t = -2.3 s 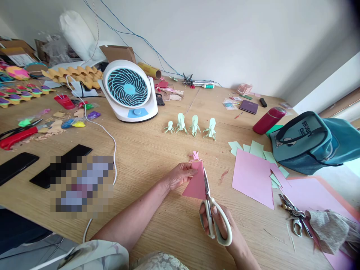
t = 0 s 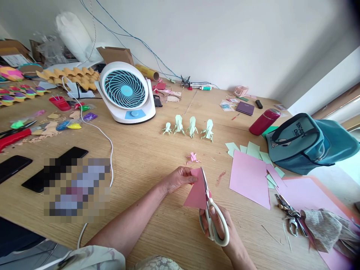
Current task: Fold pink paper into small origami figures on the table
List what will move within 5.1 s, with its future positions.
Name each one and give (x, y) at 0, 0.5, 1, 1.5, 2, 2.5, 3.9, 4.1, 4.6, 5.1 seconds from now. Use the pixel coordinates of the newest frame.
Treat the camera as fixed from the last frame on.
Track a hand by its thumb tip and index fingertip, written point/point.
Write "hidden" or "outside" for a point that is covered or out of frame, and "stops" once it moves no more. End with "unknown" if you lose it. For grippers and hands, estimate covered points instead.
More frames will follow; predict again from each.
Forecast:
white-handled scissors: (209, 207) (214, 205) (222, 201) (222, 193) (226, 193) (220, 194) (263, 200) (271, 212) stops
folded pink paper triangle: (197, 194) (197, 195) (197, 191) (200, 194) (202, 193) (200, 193) (196, 187) (195, 187) (194, 182) (193, 181)
pink paper strip: (194, 173) (194, 174) (193, 171) (196, 175) (197, 173) (201, 172) (203, 201) (203, 201) (220, 187) (253, 186)
left hand: (200, 180)/(199, 181) (199, 182)/(199, 182) (198, 178)/(196, 177) (200, 177)/(195, 180) (202, 174)/(200, 169) (200, 171)/(202, 177) (199, 172)/(194, 178) (199, 172)/(194, 179) (195, 167)/(193, 171) (194, 167)/(191, 169)
right hand: (208, 206)/(201, 219) (214, 204)/(205, 215) (216, 201)/(213, 201) (208, 202)/(212, 194) (212, 200)/(214, 193) (208, 201)/(211, 194) (260, 202)/(262, 200) (215, 198)/(217, 187) (222, 196)/(222, 202) (250, 195)/(246, 196)

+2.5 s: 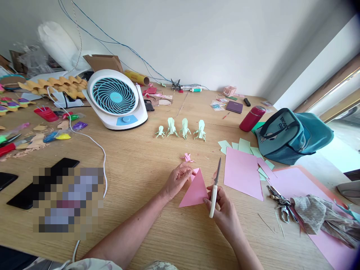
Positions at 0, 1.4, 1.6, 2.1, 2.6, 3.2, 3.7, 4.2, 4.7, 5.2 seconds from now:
white-handled scissors: (215, 191) (256, 192) (262, 202) stops
folded pink paper triangle: (195, 192) (191, 186) (191, 187) (189, 182) (188, 181) (193, 184) (199, 190) (203, 185) (207, 183) (207, 184)
pink paper strip: (195, 172) (199, 199) (199, 199) (214, 183) (244, 180) stops
left hand: (194, 170)/(196, 176) (192, 171)/(189, 178) (192, 171)/(189, 179) (189, 167)/(187, 171) (188, 167)/(186, 170) (191, 170)/(189, 175) (192, 170)/(188, 174) (190, 168)/(187, 173) (194, 173)/(193, 166) (198, 180)/(199, 180)
right hand: (203, 199)/(206, 192) (253, 194)/(254, 192) (211, 195)/(212, 185) (217, 193)/(217, 199) (242, 189)/(239, 191) (200, 201)/(201, 196) (199, 202)/(205, 212) (206, 197)/(210, 207) (215, 194)/(215, 198) (217, 193)/(215, 197)

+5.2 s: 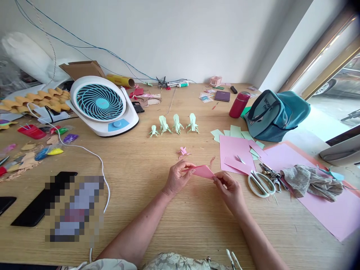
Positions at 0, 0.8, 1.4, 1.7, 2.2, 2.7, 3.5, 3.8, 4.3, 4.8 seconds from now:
folded pink paper triangle: (204, 172) (207, 182) (204, 174) (205, 173) (203, 178) (205, 178) (200, 177) stops
pink paper strip: (238, 166) (238, 166) (238, 166) (238, 166) (238, 166) (238, 166) (234, 164) (239, 167) (244, 133) (235, 132)
left hand: (195, 169)/(196, 169) (201, 178)/(199, 178) (197, 170)/(195, 170) (194, 169)/(195, 169) (196, 172)/(196, 168) (200, 177)/(199, 171) (193, 166)/(191, 170) (192, 166)/(190, 169) stops
right hand: (213, 178)/(213, 181) (210, 180)/(213, 188) (216, 176)/(211, 176) (217, 177)/(212, 175) (216, 178)/(213, 173) (217, 177)/(214, 173) (244, 173)/(242, 165) (249, 167)/(245, 166) (244, 133)/(246, 128) (223, 154)/(218, 150)

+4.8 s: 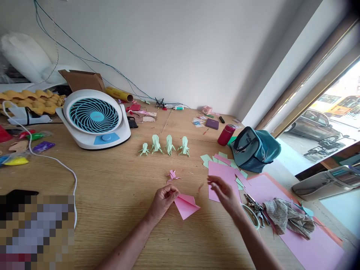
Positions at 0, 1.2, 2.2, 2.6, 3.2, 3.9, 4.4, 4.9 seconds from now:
folded pink paper triangle: (186, 205) (185, 213) (187, 221) (185, 224) (180, 232) (187, 232) (186, 236) (187, 238)
left hand: (180, 192)/(177, 197) (175, 203)/(174, 206) (190, 230)/(187, 226) (189, 236)/(185, 224) (185, 231)/(190, 232) (186, 233)/(188, 236) (187, 236)/(187, 239) (189, 237)/(186, 238)
right hand: (212, 182)/(208, 178) (198, 213)/(194, 204) (194, 221)/(190, 215) (190, 225)/(187, 220) (193, 229)/(190, 232) (195, 233)/(196, 242) (193, 235)/(194, 241) (194, 234)/(193, 239)

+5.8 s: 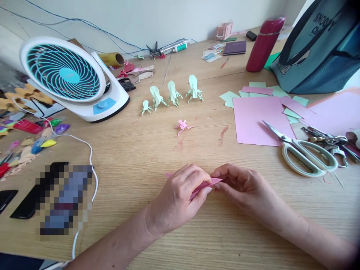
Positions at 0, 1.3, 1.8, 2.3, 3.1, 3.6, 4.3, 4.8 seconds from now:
folded pink paper triangle: (204, 184) (174, 175) (172, 174) (171, 174) (171, 173) (196, 190) (197, 188) (208, 183)
left hand: (208, 186)/(215, 186) (210, 187)/(213, 188) (207, 185)/(216, 185) (207, 184)/(215, 185) (207, 184)/(215, 187) (207, 184)/(214, 187) (206, 182)/(212, 187) (207, 182)/(206, 187)
right hand: (214, 184)/(212, 185) (216, 187)/(214, 194) (215, 188)/(209, 192) (216, 188)/(209, 191) (215, 187)/(208, 192) (212, 185)/(212, 194) (215, 185)/(215, 195) (218, 185)/(217, 195)

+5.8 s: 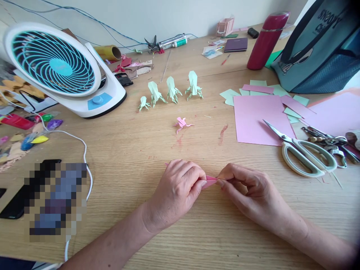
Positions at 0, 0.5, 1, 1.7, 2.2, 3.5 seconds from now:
folded pink paper triangle: (208, 181) (203, 182) (202, 185) (206, 188) (208, 190) (207, 184)
left hand: (207, 179)/(203, 186) (199, 173)/(196, 180) (197, 176)/(194, 181) (205, 178)/(209, 184) (208, 181)/(212, 187) (205, 179)/(200, 180)
right hand: (220, 181)/(222, 192) (222, 174)/(226, 185) (223, 173)/(227, 185) (217, 178)/(218, 185) (216, 180)/(221, 188) (221, 173)/(225, 183)

